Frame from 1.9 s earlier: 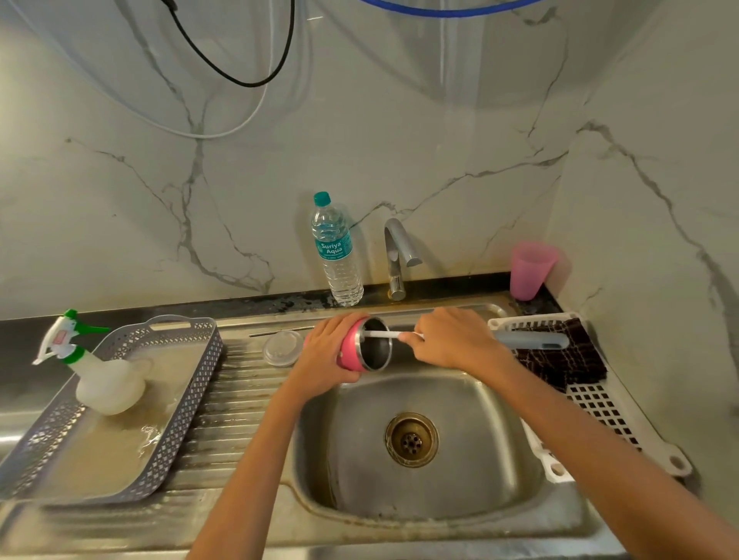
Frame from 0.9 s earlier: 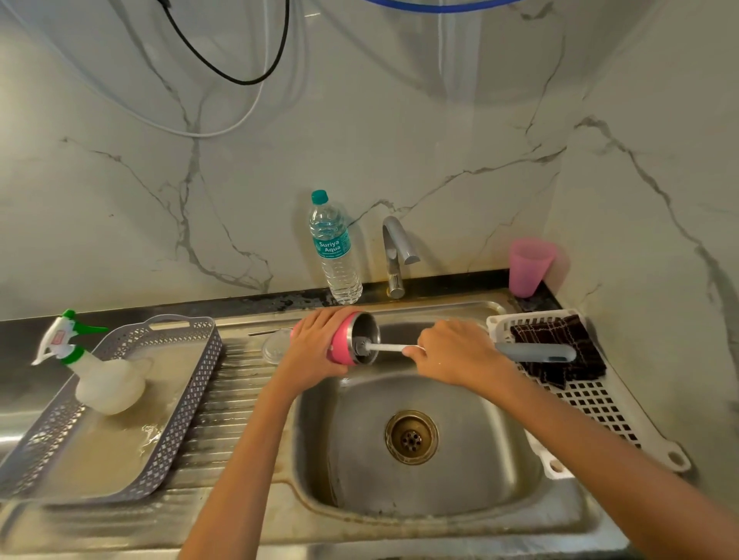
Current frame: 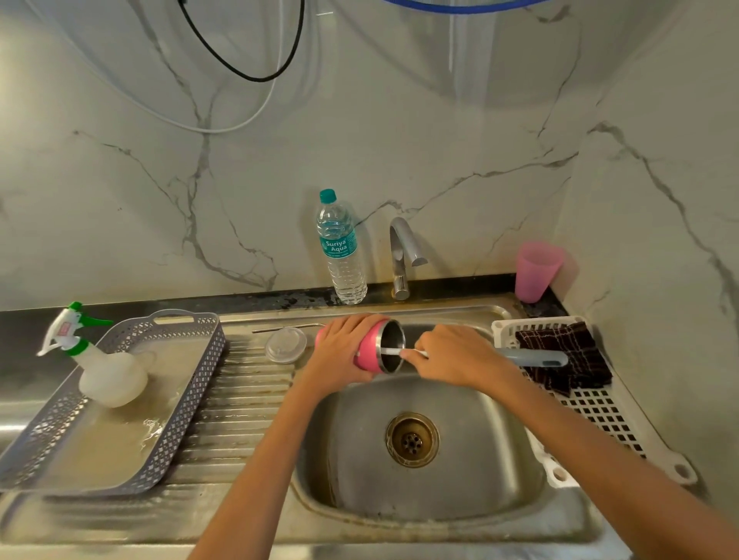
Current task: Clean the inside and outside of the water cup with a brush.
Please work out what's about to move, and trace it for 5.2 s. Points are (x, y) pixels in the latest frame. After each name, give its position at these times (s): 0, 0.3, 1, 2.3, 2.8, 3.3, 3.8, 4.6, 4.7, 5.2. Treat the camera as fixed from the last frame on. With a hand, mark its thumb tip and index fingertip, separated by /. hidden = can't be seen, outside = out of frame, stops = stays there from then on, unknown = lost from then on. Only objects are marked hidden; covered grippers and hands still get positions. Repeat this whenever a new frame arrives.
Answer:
pink steel tumbler with bear print: (364, 344) (368, 348) (361, 351) (355, 343) (348, 344) (328, 352) (355, 351) (351, 345) (354, 354) (354, 356)
bottle brush with grey-blue handle: (453, 354) (457, 357) (470, 357) (458, 351) (463, 357) (476, 359) (451, 358) (456, 366) (456, 349) (453, 377)
left hand: (379, 375)/(380, 317) (381, 378)/(383, 319) (376, 382)/(379, 323) (375, 372)/(376, 312) (372, 375)/(369, 313) (351, 383)/(349, 324) (370, 384)/(371, 324) (371, 378)/(369, 316) (371, 384)/(373, 323) (371, 387)/(381, 329)
right hand: (399, 351)/(432, 368) (403, 351)/(436, 368) (415, 345)/(448, 365) (407, 343)/(434, 360) (411, 353)/(439, 368) (424, 356)/(458, 374) (402, 356)/(434, 372) (404, 358)/(428, 370) (405, 344)/(432, 357) (411, 368)/(435, 382)

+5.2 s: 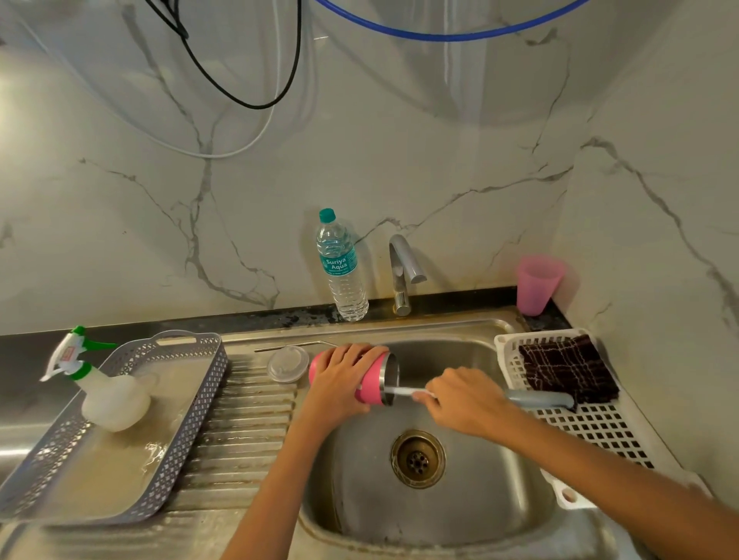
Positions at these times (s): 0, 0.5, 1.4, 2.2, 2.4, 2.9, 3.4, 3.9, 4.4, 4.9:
pink steel tumbler with bear print: (356, 375) (347, 376) (346, 379) (354, 364) (356, 362) (355, 350) (355, 354) (358, 354) (350, 364) (356, 379)
bottle brush with grey-blue handle: (456, 395) (466, 369) (449, 374) (451, 375) (450, 357) (452, 378) (456, 357) (466, 391) (482, 387) (439, 417)
left hand: (374, 406)/(382, 347) (367, 406)/(374, 345) (365, 410)/(373, 349) (375, 396)/(382, 334) (381, 393)/(388, 333) (376, 380)/(384, 321) (374, 383)/(384, 325) (377, 384)/(387, 325) (371, 394)/(374, 334) (337, 352)/(351, 354)
right hand: (413, 386)/(438, 401) (422, 361)/(446, 377) (408, 369)/(432, 381) (413, 368)/(427, 379) (415, 352)/(426, 360) (403, 366)/(419, 380) (412, 349)/(429, 366) (419, 377)/(432, 390) (434, 370)/(448, 391) (423, 397)/(437, 430)

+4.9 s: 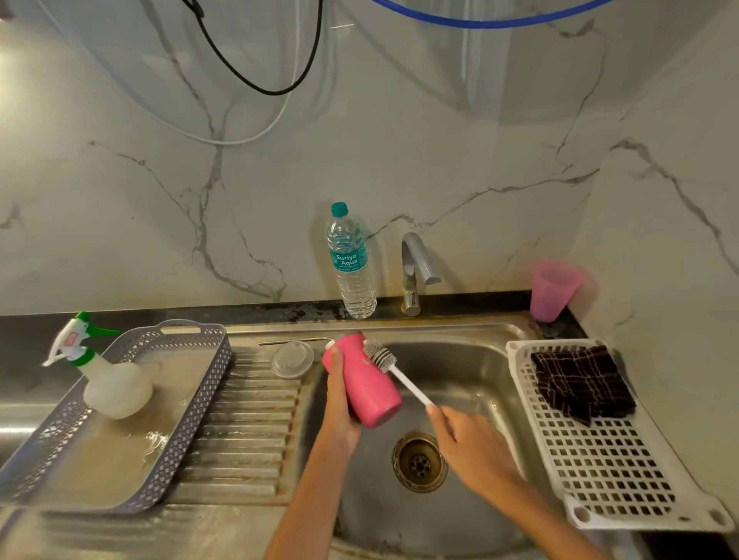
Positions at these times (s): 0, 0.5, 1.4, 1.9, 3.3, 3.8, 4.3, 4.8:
pink steel tumbler with bear print: (363, 380) (376, 372) (365, 367) (337, 345) (344, 347) (343, 351) (339, 340) (347, 338)
bottle brush with grey-blue handle: (448, 425) (449, 407) (424, 393) (398, 395) (408, 394) (400, 382) (403, 388) (411, 379)
left hand: (344, 351)/(358, 354) (356, 342)/(378, 354) (351, 327)/(364, 346) (318, 310)/(343, 329) (318, 317)/(347, 328) (324, 317)/(349, 332) (321, 310)/(347, 324) (330, 304)/(352, 323)
right hand: (433, 403)/(445, 438) (434, 388)/(445, 423) (405, 370)/(414, 399) (376, 370)/(388, 399) (392, 373)/(405, 408) (382, 362)/(392, 392) (389, 370)/(401, 402) (396, 363)/(406, 395)

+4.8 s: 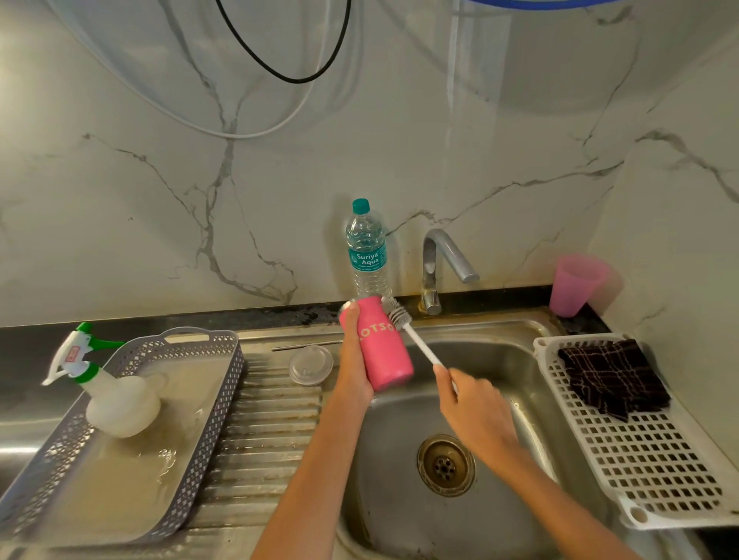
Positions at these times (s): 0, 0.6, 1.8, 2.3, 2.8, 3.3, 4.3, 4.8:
pink steel tumbler with bear print: (376, 342) (355, 333) (350, 339) (377, 356) (373, 349) (381, 358) (352, 340) (362, 344)
bottle brush with grey-blue handle: (454, 383) (462, 413) (457, 415) (447, 386) (447, 396) (449, 376) (445, 401) (445, 387)
left hand: (360, 306)/(378, 325) (346, 297)/(359, 316) (324, 309)/(353, 321) (350, 324)/(382, 339) (359, 317)/(373, 332) (362, 330)/(379, 342) (329, 315)/(352, 321) (351, 309)/(369, 325)
right hand: (437, 366)/(448, 400) (431, 393)/(449, 420) (436, 396)/(454, 432) (429, 370)/(443, 402) (430, 379)/(444, 412) (432, 356)/(437, 385) (428, 382)/(447, 419) (426, 367)/(439, 402)

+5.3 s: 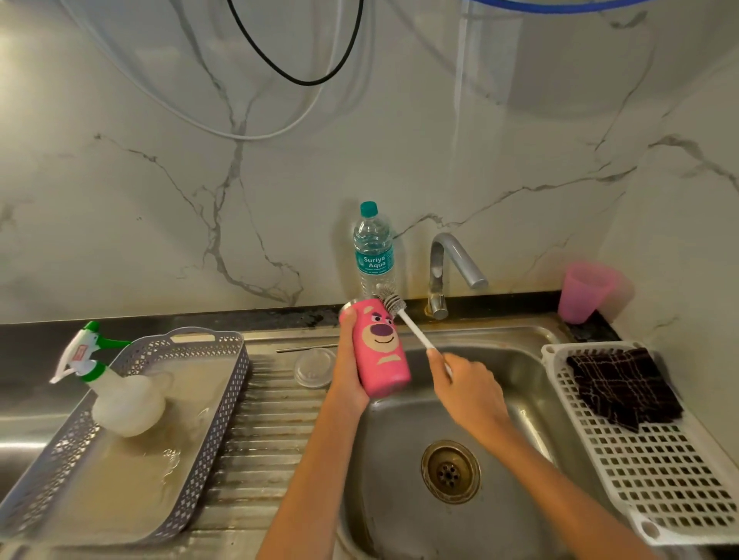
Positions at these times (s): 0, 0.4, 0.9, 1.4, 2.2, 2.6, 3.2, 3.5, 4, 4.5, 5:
pink steel tumbler with bear print: (376, 346) (373, 344) (361, 336) (360, 348) (374, 353) (375, 354) (370, 352) (380, 360) (359, 369) (365, 370) (356, 357)
bottle brush with grey-blue handle: (448, 368) (446, 371) (449, 399) (470, 415) (473, 398) (469, 402) (464, 392) (459, 390) (445, 422) (440, 394) (436, 389)
left hand: (358, 313)/(380, 328) (352, 309)/(379, 322) (338, 307)/(366, 311) (341, 315)/(367, 324) (368, 314)/(383, 334) (364, 313)/(379, 333) (350, 318)/(375, 329) (358, 326)/(384, 340) (334, 336)/(360, 348) (347, 343)/(367, 352) (333, 334)/(358, 340)
right hand: (430, 349)/(436, 380) (427, 353)/(438, 387) (430, 379)/(449, 415) (443, 390)/(463, 425) (443, 375)/(456, 401) (440, 378)/(454, 405) (435, 371)/(449, 399) (437, 369)/(448, 399) (422, 400)/(445, 435) (420, 374)/(430, 405) (415, 369)/(428, 403)

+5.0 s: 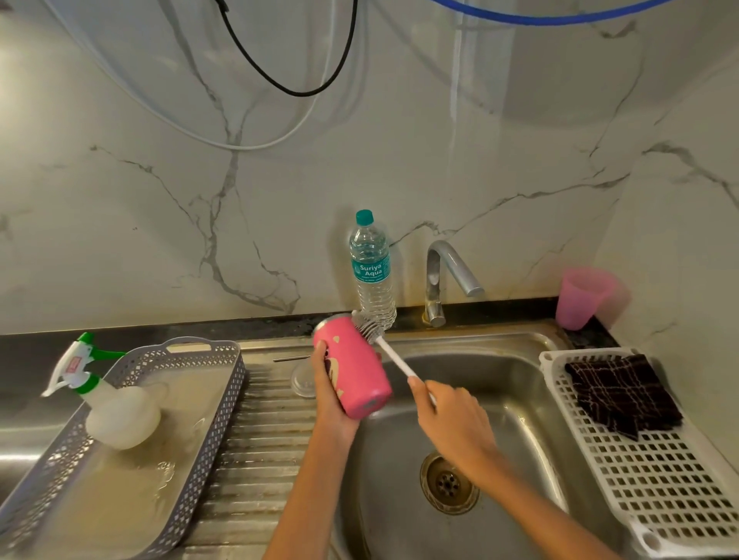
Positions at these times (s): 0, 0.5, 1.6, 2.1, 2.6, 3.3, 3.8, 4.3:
pink steel tumbler with bear print: (352, 366) (331, 359) (342, 372) (328, 370) (358, 379) (335, 365) (369, 355) (367, 381)
bottle brush with grey-blue handle: (433, 398) (434, 432) (435, 433) (428, 437) (430, 402) (435, 430) (447, 403) (451, 428)
left hand: (329, 343)/(354, 349) (312, 334)/(328, 341) (317, 340)/(350, 351) (306, 340)/(331, 348) (336, 346)/(362, 358) (303, 345)/(325, 347) (351, 360)/(347, 361) (350, 367)/(344, 370)
right hand: (412, 379)/(425, 413) (410, 410)/(437, 444) (409, 411)/(436, 444) (405, 415)/(428, 454) (415, 383)/(431, 425) (423, 409)/(439, 453) (441, 385)/(448, 428) (444, 408)/(455, 453)

